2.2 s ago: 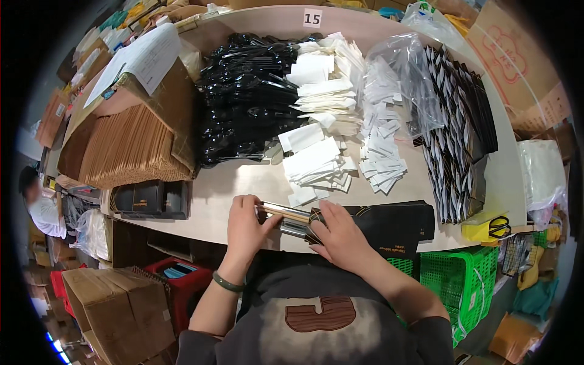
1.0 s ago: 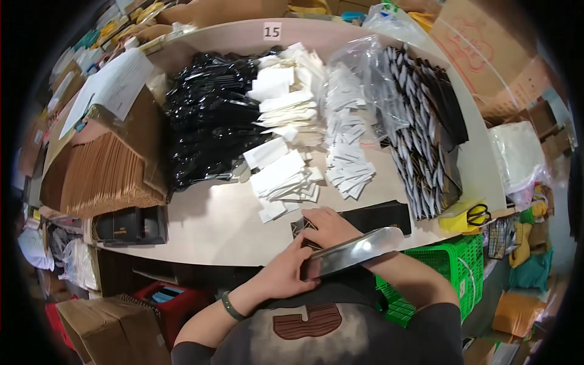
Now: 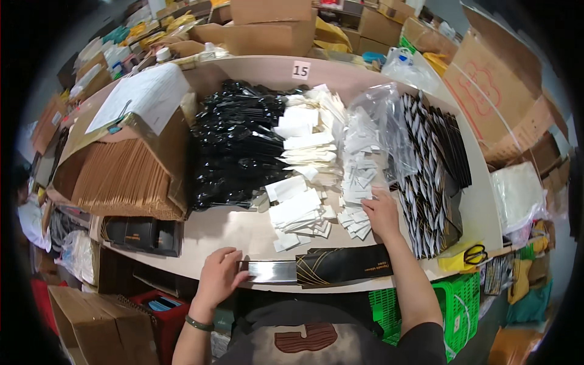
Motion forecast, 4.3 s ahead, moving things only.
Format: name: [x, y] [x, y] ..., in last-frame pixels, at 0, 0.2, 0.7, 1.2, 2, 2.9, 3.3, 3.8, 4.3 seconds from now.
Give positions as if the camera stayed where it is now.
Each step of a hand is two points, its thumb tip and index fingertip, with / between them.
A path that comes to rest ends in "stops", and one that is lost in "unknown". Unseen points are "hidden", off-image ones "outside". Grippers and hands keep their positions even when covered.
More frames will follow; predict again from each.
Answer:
shiny metal loading scoop: [274, 271] [261, 267] [261, 267] [261, 267] [261, 267] [261, 267] [261, 267] [279, 262] [266, 270]
black paper sleeve with gold print: [345, 265] [345, 265] [345, 265] [345, 265] [345, 265] [345, 265] [355, 265] [350, 275] [380, 267]
wrapped black plastic spoon: hidden hidden hidden [239, 244] [263, 254] [267, 259] [267, 259] [283, 262] hidden
wooden chopsticks: hidden hidden hidden hidden hidden hidden [247, 253] [279, 250] hidden
white napkin and packet: hidden [311, 204] [267, 262] [266, 278] [277, 260] [277, 260] [277, 260] [287, 261] hidden
left hand: [247, 276]/[240, 254] [230, 245]/[228, 231] [224, 216]/[227, 209] [239, 255]/[241, 244] [241, 262]/[249, 252] [133, 180]/[132, 176] [207, 248]/[208, 246] [271, 255]/[259, 242] [271, 270]/[275, 254]
right hand: [366, 205]/[365, 200] [328, 208]/[328, 204] [283, 258]/[288, 253] [279, 276]/[286, 270] [295, 271]/[302, 260] [285, 286]/[276, 263] [303, 292]/[296, 273] [306, 285]/[308, 269] [302, 280]/[306, 275]

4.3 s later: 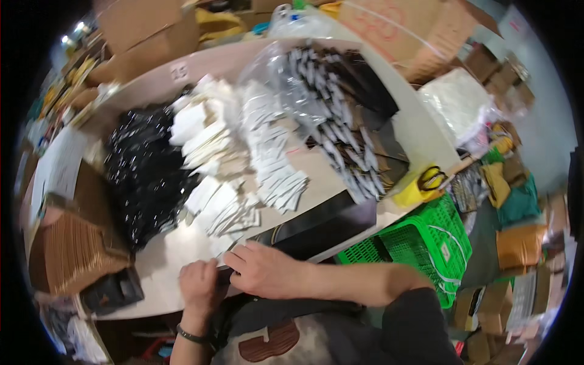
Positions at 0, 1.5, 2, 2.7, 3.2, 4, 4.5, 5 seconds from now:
shiny metal loading scoop: [224, 274] [229, 275] [228, 273] [228, 273] [228, 273] [228, 273] [228, 273] [220, 261]
black paper sleeve with gold print: [289, 242] [289, 242] [289, 242] [289, 242] [289, 242] [289, 242] [293, 236] [292, 254]
wrapped black plastic spoon: hidden hidden hidden hidden [173, 220] [218, 279] [218, 279] hidden
wooden chopsticks: hidden hidden hidden hidden hidden hidden [204, 273] [237, 260]
white napkin and packet: hidden hidden hidden [216, 260] [219, 272] [228, 267] [228, 267] hidden
left hand: [222, 274]/[216, 257] [205, 283]/[190, 262] [164, 242]/[156, 227] [167, 232]/[165, 227] [165, 241]/[166, 233] [89, 253]/[85, 246] [172, 286]/[172, 283] [246, 272]/[233, 255]
right hand: [246, 274]/[248, 268] [293, 182]/[290, 179] [280, 178]/[280, 176] [224, 264]/[227, 259] [231, 275]/[225, 258] [261, 284]/[243, 276] [263, 268]/[242, 267] [253, 275]/[242, 261]

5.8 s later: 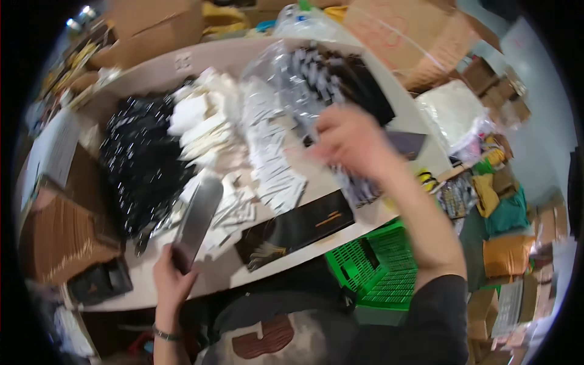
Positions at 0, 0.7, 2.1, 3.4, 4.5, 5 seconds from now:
shiny metal loading scoop: [197, 224] [231, 256] [213, 271] [213, 271] [228, 262] [228, 241]
black paper sleeve with gold print: [297, 229] [303, 228] [302, 234] [302, 234] [304, 245] [385, 142]
wrapped black plastic spoon: [169, 225] [169, 225] [170, 221] [212, 276] hidden hidden
white napkin and packet: hidden hidden [208, 266] [223, 266] hidden hidden
left hand: [193, 269]/[184, 259] [213, 288]/[198, 267] [161, 237]/[159, 230] [81, 237]/[79, 234] [238, 279]/[220, 250] [227, 283]/[218, 268]
right hand: [308, 167]/[311, 159] [253, 248]/[264, 246] [220, 261]/[225, 256] [251, 280]/[237, 272] [252, 272]/[236, 258] [336, 178]/[332, 161]

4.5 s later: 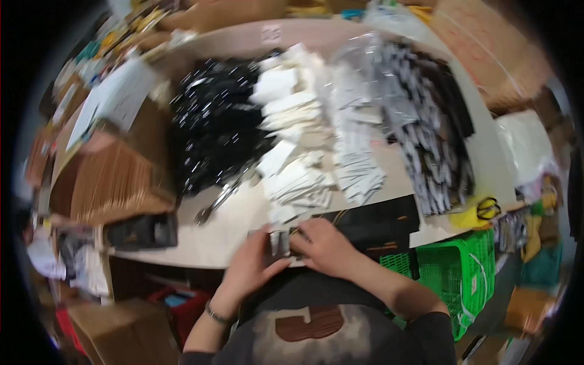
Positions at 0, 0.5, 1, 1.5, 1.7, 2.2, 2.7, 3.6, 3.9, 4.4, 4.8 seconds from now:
shiny metal loading scoop: [278, 244] [283, 223] [283, 230] [275, 244] [272, 254] [257, 242] stops
black paper sleeve with gold print: [358, 241] [452, 152] hidden hidden hidden hidden hidden hidden hidden hidden hidden
black paper sleeve with gold print: [376, 214] [376, 214] [362, 222] [364, 222] [356, 225] stops
wrapped black plastic spoon: [215, 203] [215, 203] [215, 203] [215, 203] [215, 203] [215, 203] [224, 206] [254, 237] [259, 242] stops
white napkin and packet: hidden hidden hidden hidden hidden hidden [283, 156] [272, 239] [278, 233] stops
left hand: [287, 263]/[274, 231] [273, 264]/[267, 248] [265, 264]/[256, 245] [255, 273]/[247, 245] [255, 271]/[255, 243] [222, 250]/[214, 236] [217, 220]/[216, 213] [237, 248]/[235, 246] [219, 217]/[215, 216] [116, 188]/[116, 182] [214, 247]/[214, 245]
right hand: [301, 258]/[290, 242] [404, 180]/[404, 162] [307, 240]/[322, 238] [309, 237]/[316, 233] [291, 243]/[300, 241] [355, 176]/[350, 171] [290, 170]/[291, 167] [284, 236]/[278, 226] [291, 251]/[279, 241] [299, 259]/[284, 248] [304, 253]/[287, 243]

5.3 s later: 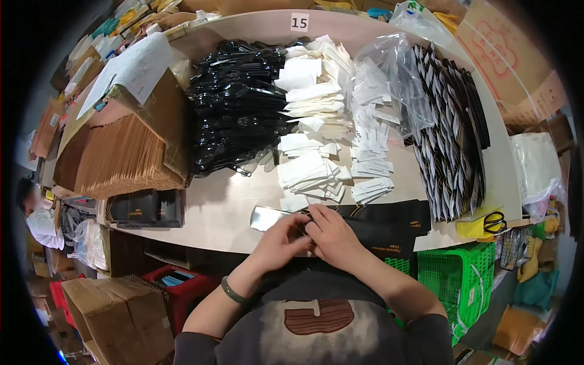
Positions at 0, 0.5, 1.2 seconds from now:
shiny metal loading scoop: [269, 219] [289, 190] [297, 223]
black paper sleeve with gold print: [367, 237] [467, 169] [474, 147]
black paper sleeve with gold print: [388, 214] [388, 214] [378, 223]
left hand: [304, 239]/[299, 220] [268, 224]/[259, 216] [279, 250]/[271, 223]
right hand: [311, 247]/[310, 228] [384, 188]/[390, 184] [322, 227]/[335, 231]

